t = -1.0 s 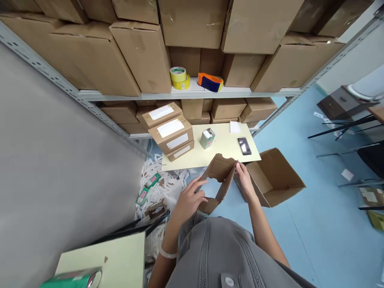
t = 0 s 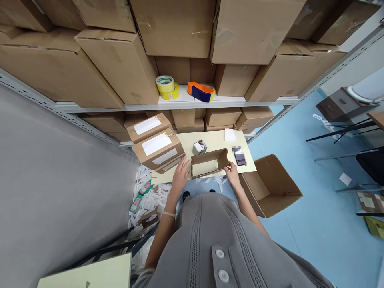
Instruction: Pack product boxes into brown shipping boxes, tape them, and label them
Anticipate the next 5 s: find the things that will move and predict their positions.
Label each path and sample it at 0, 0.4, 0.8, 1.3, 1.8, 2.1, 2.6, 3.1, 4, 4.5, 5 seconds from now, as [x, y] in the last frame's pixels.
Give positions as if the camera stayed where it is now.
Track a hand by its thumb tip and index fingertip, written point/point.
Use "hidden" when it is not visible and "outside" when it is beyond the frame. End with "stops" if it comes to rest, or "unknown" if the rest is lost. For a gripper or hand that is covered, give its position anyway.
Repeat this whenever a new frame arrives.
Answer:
left hand: [187, 170]/[191, 160] [199, 180]/[193, 167] [198, 174]/[197, 166] [203, 176]/[203, 174] [204, 175]/[203, 174] [197, 170]/[195, 170] [194, 167]/[190, 169] [194, 168]/[191, 170] [207, 170]/[206, 158] stops
right hand: [225, 167]/[226, 161] [226, 167]/[226, 158] [227, 166]/[225, 158] [224, 164]/[221, 160] [219, 163]/[217, 161] [216, 157]/[217, 159] [215, 155]/[216, 155] [207, 161]/[206, 150] [209, 168]/[207, 158] [205, 112]/[205, 101] [197, 97]/[203, 95]

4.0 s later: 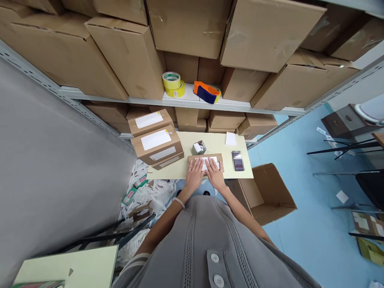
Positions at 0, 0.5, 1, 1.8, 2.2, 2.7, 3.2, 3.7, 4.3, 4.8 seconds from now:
orange and blue tape dispenser: [207, 93] [207, 93] [205, 94] [219, 155] [216, 159] [216, 160] [214, 162] [215, 162] [206, 159] [205, 159]
left hand: [204, 172]/[204, 160] [206, 173]/[204, 159] [205, 173]/[204, 159] [207, 173]/[203, 158] [205, 167]/[205, 161] [205, 162]/[206, 162] [204, 161]/[204, 161] [203, 158]/[204, 162] [182, 158]/[183, 165] [188, 162]/[188, 165]
right hand: [206, 171]/[205, 160] [209, 114]/[209, 103] [202, 98]/[209, 96] [224, 142]/[230, 152] [221, 146]/[230, 155] [221, 148]/[229, 156] [219, 149]/[228, 158] [220, 150]/[227, 161] [211, 149]/[214, 160] [211, 149]/[214, 160]

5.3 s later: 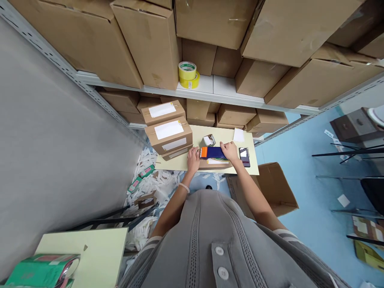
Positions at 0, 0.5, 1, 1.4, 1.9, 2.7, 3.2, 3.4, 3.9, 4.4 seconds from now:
orange and blue tape dispenser: [214, 153] [214, 153] [246, 151] [256, 154] [241, 154] [243, 165] [244, 173] [242, 171] [239, 171] [250, 147]
right hand: [220, 143]/[222, 153] [220, 144]/[221, 154] [251, 140]/[258, 151] [260, 146]/[263, 155] [242, 146]/[245, 151] unknown

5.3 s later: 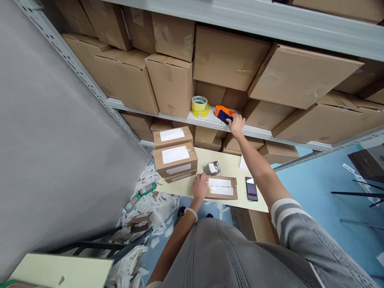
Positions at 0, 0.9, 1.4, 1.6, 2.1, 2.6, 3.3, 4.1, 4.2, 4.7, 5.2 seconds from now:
small brown shipping box: [220, 187] [219, 187] [219, 187] [219, 186] [219, 186] [220, 193] [221, 203] [227, 197] [225, 193] [222, 193] [210, 192]
right hand: [228, 116]/[229, 116] [234, 169]/[235, 169] [237, 176]/[231, 181] [237, 176]/[231, 181] [237, 175]/[231, 180] [237, 184]/[233, 184] [248, 200]/[241, 199] [257, 201]/[249, 200] [255, 201]/[248, 203] [248, 201]/[241, 207] [237, 195]/[231, 199]

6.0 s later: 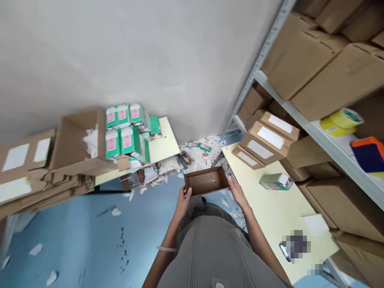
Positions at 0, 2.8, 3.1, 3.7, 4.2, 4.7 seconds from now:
small brown shipping box: [206, 181] [138, 141] [145, 142] [141, 150] [193, 163] [263, 209]
bunch of white packing paper: hidden hidden [85, 131] [129, 151] [244, 198] [244, 198]

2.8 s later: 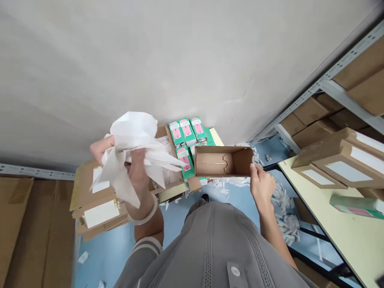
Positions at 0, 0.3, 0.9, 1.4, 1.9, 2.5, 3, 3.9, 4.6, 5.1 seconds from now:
small brown shipping box: [223, 162] [236, 164] [231, 172] [288, 186] outside [369, 233] [358, 226] [380, 230] [372, 231] [372, 231]
green and pink product box: [357, 207] [357, 207] [357, 207] [357, 207] [357, 207] [357, 207] [364, 204] outside [375, 234] [370, 232]
bunch of white packing paper: hidden [221, 164] [237, 177] [304, 216] [304, 216] [304, 216] [304, 216] [304, 216] hidden hidden
right hand: [253, 166]/[251, 168] [254, 169]/[250, 173] [265, 179]/[260, 179] [340, 208]/[326, 209] outside outside outside outside outside outside

